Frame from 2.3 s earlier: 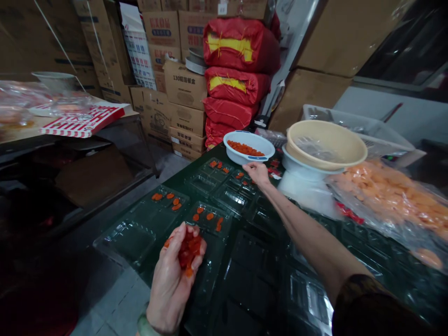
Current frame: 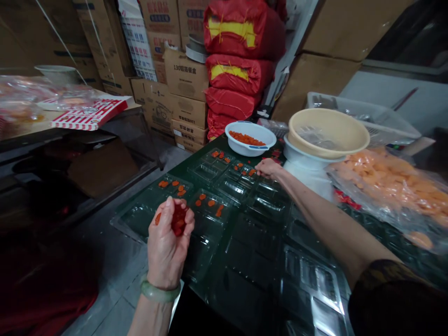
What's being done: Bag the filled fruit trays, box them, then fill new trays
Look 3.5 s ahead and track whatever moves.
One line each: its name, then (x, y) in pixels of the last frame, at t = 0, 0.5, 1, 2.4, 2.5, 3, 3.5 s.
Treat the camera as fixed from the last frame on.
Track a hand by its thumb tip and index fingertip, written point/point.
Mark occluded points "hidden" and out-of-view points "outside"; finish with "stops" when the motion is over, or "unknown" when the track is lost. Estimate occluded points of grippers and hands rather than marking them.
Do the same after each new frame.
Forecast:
handful of red-orange dried fruit pieces: (178, 220) (187, 221) (194, 226) (213, 225) (212, 225) (234, 208) (254, 214)
left hand: (174, 198)/(179, 203) (187, 203)/(191, 206) (193, 206)/(198, 210) (211, 207)/(216, 209) (211, 208)/(216, 209) (224, 189)/(237, 195) (264, 199)/(268, 200)
right hand: (256, 166)/(257, 169) (271, 170)/(272, 172) (268, 175)/(272, 177) (277, 183)/(276, 183) (277, 185)/(275, 184) (269, 168)/(260, 172) (243, 205)/(242, 210)

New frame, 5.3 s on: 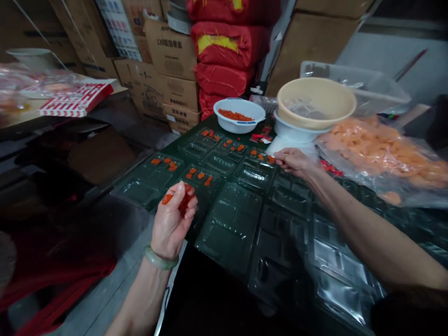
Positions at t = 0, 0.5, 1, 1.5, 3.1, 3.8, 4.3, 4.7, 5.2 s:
handful of red-orange dried fruit pieces: (181, 194) (165, 218) (161, 215) (183, 209) (224, 209) (235, 203) (225, 197) (243, 196) (244, 189)
left hand: (187, 186)/(185, 190) (171, 205)/(172, 209) (170, 205)/(171, 209) (197, 199)/(195, 202) (235, 196)/(231, 191) (247, 184)/(241, 190) (231, 187)/(230, 181) (253, 183)/(248, 194) (255, 179)/(253, 188)
right hand: (270, 154)/(276, 159) (253, 169)/(249, 171) (269, 162)/(275, 159) (263, 162)/(264, 166) (254, 189)/(249, 182) (250, 211)/(251, 210) (245, 192)/(246, 199) (252, 204)/(252, 202) (265, 196)/(263, 190)

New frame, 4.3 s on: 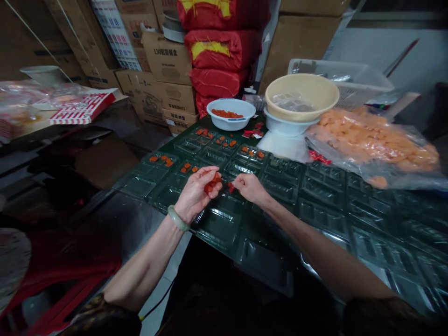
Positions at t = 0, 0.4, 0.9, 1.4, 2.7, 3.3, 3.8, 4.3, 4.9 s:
handful of red-orange dried fruit pieces: (212, 182) (230, 182) (230, 175) (267, 153) (264, 156) (281, 160) (305, 155) hidden hidden
left hand: (217, 173)/(217, 168) (238, 170)/(234, 180) (240, 166)/(239, 175) (278, 154)/(274, 161) (269, 146)/(270, 149) (292, 151)/(291, 155) (313, 147)/(317, 154) (356, 146)/(363, 150) (311, 137)/(313, 136)
right hand: (234, 181)/(236, 188) (242, 192)/(242, 191) (251, 182)/(249, 177) (285, 155)/(285, 163) (293, 155)/(289, 159) (298, 159)/(302, 157) (343, 162)/(333, 166) (324, 164)/(328, 164) (329, 152)/(336, 147)

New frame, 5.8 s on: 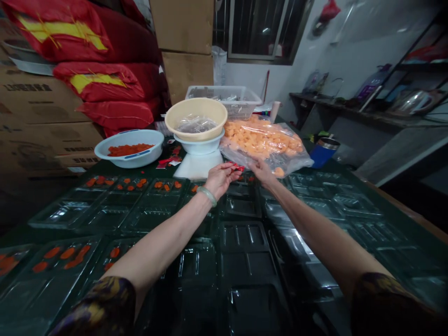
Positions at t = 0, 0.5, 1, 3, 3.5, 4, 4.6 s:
handful of red-orange dried fruit pieces: hidden hidden hidden (127, 155) (112, 151) (167, 181) (125, 239)
left hand: (233, 170)/(233, 165) (256, 167)/(256, 171) (235, 168)/(238, 164) (143, 150)/(140, 147) (124, 133)/(123, 134) (167, 167)/(169, 161) (116, 228)/(116, 222)
right hand: (250, 164)/(252, 158) (283, 163)/(281, 165) (257, 177)/(256, 176) unknown

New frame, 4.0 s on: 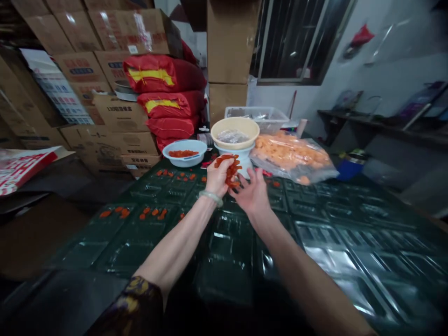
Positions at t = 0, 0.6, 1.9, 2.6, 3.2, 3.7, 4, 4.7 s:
handful of red-orange dried fruit pieces: (230, 169) (213, 194) (158, 235) (154, 237) (158, 236) (178, 234) (184, 234) (195, 231)
left hand: (232, 160)/(231, 157) (211, 186)/(209, 184) (156, 231)/(156, 225) (152, 232)/(151, 225) (156, 231)/(156, 224) (176, 229)/(175, 222) (182, 228)/(181, 222) (195, 225)/(195, 220)
right hand: (261, 170)/(248, 170) (238, 213)/(239, 211) (218, 211)/(227, 222) (222, 217)/(223, 222) (226, 222)/(228, 225) (248, 222)/(243, 219) (245, 224)/(249, 231) (251, 216)/(251, 222)

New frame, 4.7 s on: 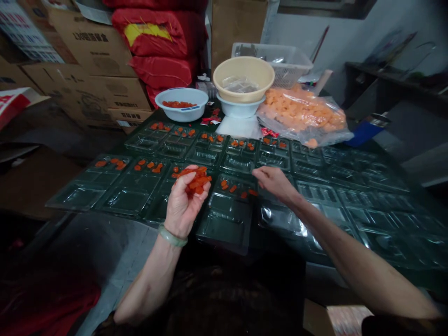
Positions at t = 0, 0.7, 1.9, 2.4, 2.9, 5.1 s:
handful of red-orange dried fruit pieces: (196, 180) (208, 181) (221, 178) (222, 177) (226, 176) (286, 152)
left hand: (196, 174)/(195, 169) (207, 174)/(206, 169) (220, 172)/(220, 167) (221, 172)/(221, 167) (224, 171)/(224, 165) (284, 135)/(283, 136)
right hand: (253, 172)/(252, 178) (251, 190)/(251, 192) (298, 150)/(292, 155) (289, 167)/(293, 156) (282, 170)/(287, 162) (288, 159)/(290, 158)

